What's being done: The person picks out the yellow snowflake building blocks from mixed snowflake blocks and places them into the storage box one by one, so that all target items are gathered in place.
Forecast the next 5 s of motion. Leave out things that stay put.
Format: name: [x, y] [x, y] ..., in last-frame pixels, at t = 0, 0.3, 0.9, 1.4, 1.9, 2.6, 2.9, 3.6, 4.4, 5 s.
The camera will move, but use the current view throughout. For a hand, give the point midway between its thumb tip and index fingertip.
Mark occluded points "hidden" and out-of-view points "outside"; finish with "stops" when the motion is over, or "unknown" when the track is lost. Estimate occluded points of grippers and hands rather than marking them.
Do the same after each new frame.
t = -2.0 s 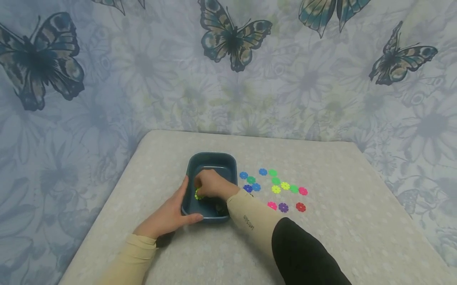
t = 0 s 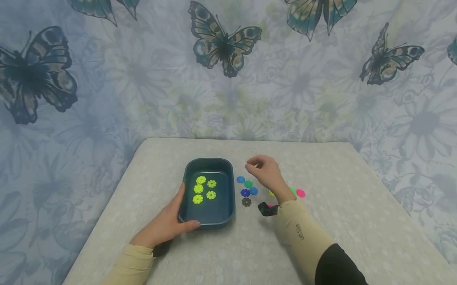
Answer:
yellow snowflake block: [271, 194] [272, 193] [274, 192] [274, 191] [273, 191] [271, 195] [270, 196] [265, 189] [254, 160] [203, 171]
right hand: [239, 165] [259, 182] [266, 191] [266, 190] [264, 192] [263, 197] [262, 198] [258, 190] [245, 160] [195, 170]

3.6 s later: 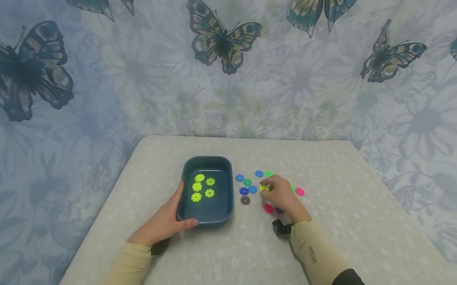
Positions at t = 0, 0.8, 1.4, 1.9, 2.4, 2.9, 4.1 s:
yellow snowflake block: [264, 188] [253, 159] [201, 169] [204, 178] hidden hidden [212, 183]
right hand: [257, 188] [244, 159] [193, 168] [197, 178] [199, 182] [198, 180] [277, 186]

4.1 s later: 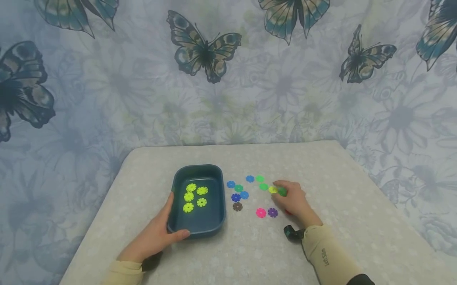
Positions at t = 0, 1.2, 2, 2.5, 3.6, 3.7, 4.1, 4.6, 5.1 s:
yellow snowflake block: [273, 190] [273, 194] [275, 196] [279, 173] [188, 184] [188, 185] [190, 188] [190, 186] [196, 195]
right hand: [267, 189] [264, 195] [265, 196] [272, 174] [180, 184] [180, 185] [181, 190] [182, 186] [188, 197]

